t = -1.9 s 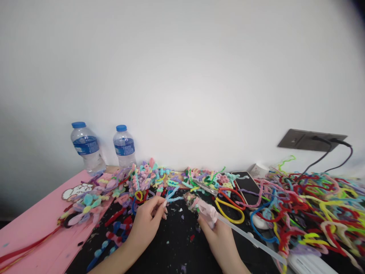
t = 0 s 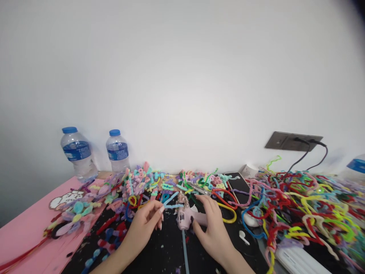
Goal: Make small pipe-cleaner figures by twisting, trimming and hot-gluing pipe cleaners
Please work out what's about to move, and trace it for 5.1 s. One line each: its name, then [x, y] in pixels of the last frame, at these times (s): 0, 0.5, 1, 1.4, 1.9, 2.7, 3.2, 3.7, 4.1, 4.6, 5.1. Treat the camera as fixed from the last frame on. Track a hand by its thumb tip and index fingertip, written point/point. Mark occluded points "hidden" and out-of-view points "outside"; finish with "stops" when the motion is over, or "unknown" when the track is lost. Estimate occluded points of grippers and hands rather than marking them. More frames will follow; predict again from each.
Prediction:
light blue pipe cleaner: [170, 203] [181, 222] [182, 223] [181, 223] [179, 228] [178, 228] [178, 228] [178, 229] [179, 228] [178, 228] [180, 231]
left hand: [165, 207]/[164, 216] [173, 221]/[172, 233] [174, 223]/[172, 233] [174, 228]/[177, 219] [174, 230]/[178, 229] [174, 229]/[174, 232] [172, 228]/[173, 234] [173, 227]/[172, 234] [173, 227]/[172, 234] [174, 226]/[172, 234] [175, 231]/[173, 238]
right hand: [199, 222]/[194, 199] [192, 224]/[185, 216] [194, 223]/[187, 221] [193, 224]/[187, 223] [189, 228]/[184, 227] [189, 230]/[185, 229] [189, 229]/[184, 231] [189, 230]/[185, 232] stops

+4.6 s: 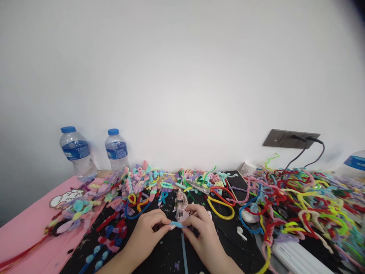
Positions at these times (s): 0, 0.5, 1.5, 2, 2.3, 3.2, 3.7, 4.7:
pink hot glue gun: [181, 211] [181, 211] [181, 211] [181, 211] [181, 211] [181, 211] [185, 213] [193, 211]
light blue pipe cleaner: [177, 225] [179, 227] [177, 227] [177, 230] [177, 229] [177, 224] [170, 202] [172, 213]
left hand: [173, 223]/[171, 230] [173, 228]/[172, 233] [172, 227]/[172, 233] [173, 230]/[179, 233] [173, 227]/[175, 233] [171, 223]/[173, 227] [161, 207]/[163, 213] [165, 212]/[168, 211]
right hand: [187, 226]/[183, 228] [187, 228]/[182, 227] [187, 227]/[184, 230] [186, 230]/[181, 232] [186, 230]/[184, 232] [188, 225]/[187, 229] [201, 223]/[194, 204] [209, 216]/[197, 200]

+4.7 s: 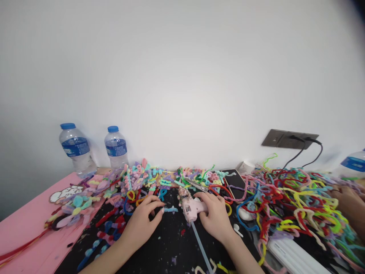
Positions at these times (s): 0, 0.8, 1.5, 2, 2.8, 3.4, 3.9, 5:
dark blue pipe cleaner: [127, 211] [127, 211] [127, 211] [135, 216] [173, 233] [175, 225] [175, 218] [177, 223]
left hand: [163, 209]/[167, 207] [164, 206]/[159, 222] [169, 210]/[168, 221] [128, 199]/[122, 204] [165, 206]/[164, 212] [172, 211]/[175, 212] [172, 213]/[173, 208] [177, 225]/[170, 238]
right hand: [207, 213]/[195, 198] [204, 200]/[199, 198] [204, 201]/[200, 197] [204, 202]/[199, 198] [185, 224]/[179, 214] [176, 227]/[180, 228] [181, 218]/[186, 217] [179, 221]/[181, 219]

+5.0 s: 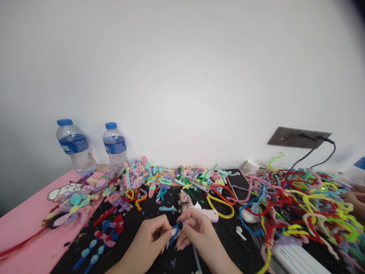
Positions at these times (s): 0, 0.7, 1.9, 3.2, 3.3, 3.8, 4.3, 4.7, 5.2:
dark blue pipe cleaner: [175, 232] [175, 227] [175, 225] [177, 222] [177, 221] [176, 219] [176, 221] [173, 228] [174, 228]
left hand: [176, 228]/[169, 242] [175, 226]/[170, 236] [173, 236]/[179, 219] [170, 224]/[170, 229] [169, 222]/[169, 229] [166, 219]/[166, 221] [168, 221]/[170, 223] [171, 229]/[176, 229] [169, 226]/[172, 235]
right hand: [178, 224]/[181, 221] [178, 226]/[179, 219] [188, 213]/[191, 221] [185, 216]/[189, 223] [185, 215]/[190, 223] [186, 213]/[190, 222] [182, 218]/[183, 221] [178, 228]/[176, 232] [179, 228]/[176, 234]

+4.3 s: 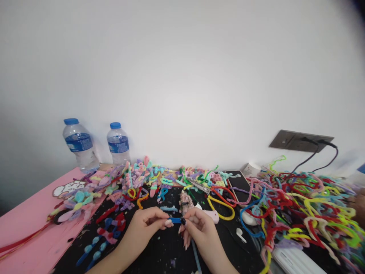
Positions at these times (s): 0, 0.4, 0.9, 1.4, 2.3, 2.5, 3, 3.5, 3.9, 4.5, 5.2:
pink hot glue gun: [188, 208] [188, 208] [188, 208] [188, 208] [188, 208] [188, 208] [188, 208] [188, 208] [190, 214] [201, 206] [195, 214]
dark blue pipe cleaner: [177, 220] [174, 227] [175, 227] [176, 227] [178, 216] [176, 215] [179, 225] [180, 222] [174, 205] [167, 196] [172, 199]
left hand: [169, 220]/[171, 223] [172, 228]/[177, 228] [170, 225]/[173, 234] [168, 222]/[167, 235] [168, 216]/[171, 222] [167, 213]/[170, 220] [171, 222]/[171, 234] [172, 219]/[170, 230] [166, 208]/[167, 218] [159, 199]/[160, 206] [160, 208]/[162, 217]
right hand: [183, 218]/[184, 220] [178, 227]/[176, 231] [180, 227]/[177, 233] [180, 226]/[184, 233] [189, 215]/[192, 226] [187, 219]/[191, 229] [191, 215]/[191, 223] [192, 214]/[193, 225] [202, 214]/[196, 201] [203, 212]/[199, 201] [188, 222]/[187, 228]

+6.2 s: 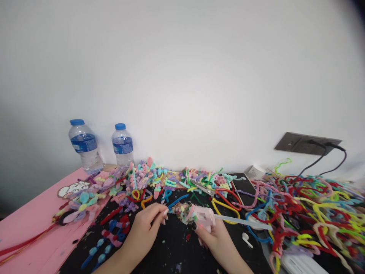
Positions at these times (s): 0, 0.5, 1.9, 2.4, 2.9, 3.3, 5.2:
pink hot glue gun: [201, 215] [202, 214] hidden [206, 210] [207, 208] stops
left hand: [165, 210]/[168, 218] [165, 209]/[167, 215] [163, 207]/[166, 214] [163, 206]/[165, 212] [162, 206]/[164, 213] [161, 204]/[164, 209] [162, 205]/[164, 209]

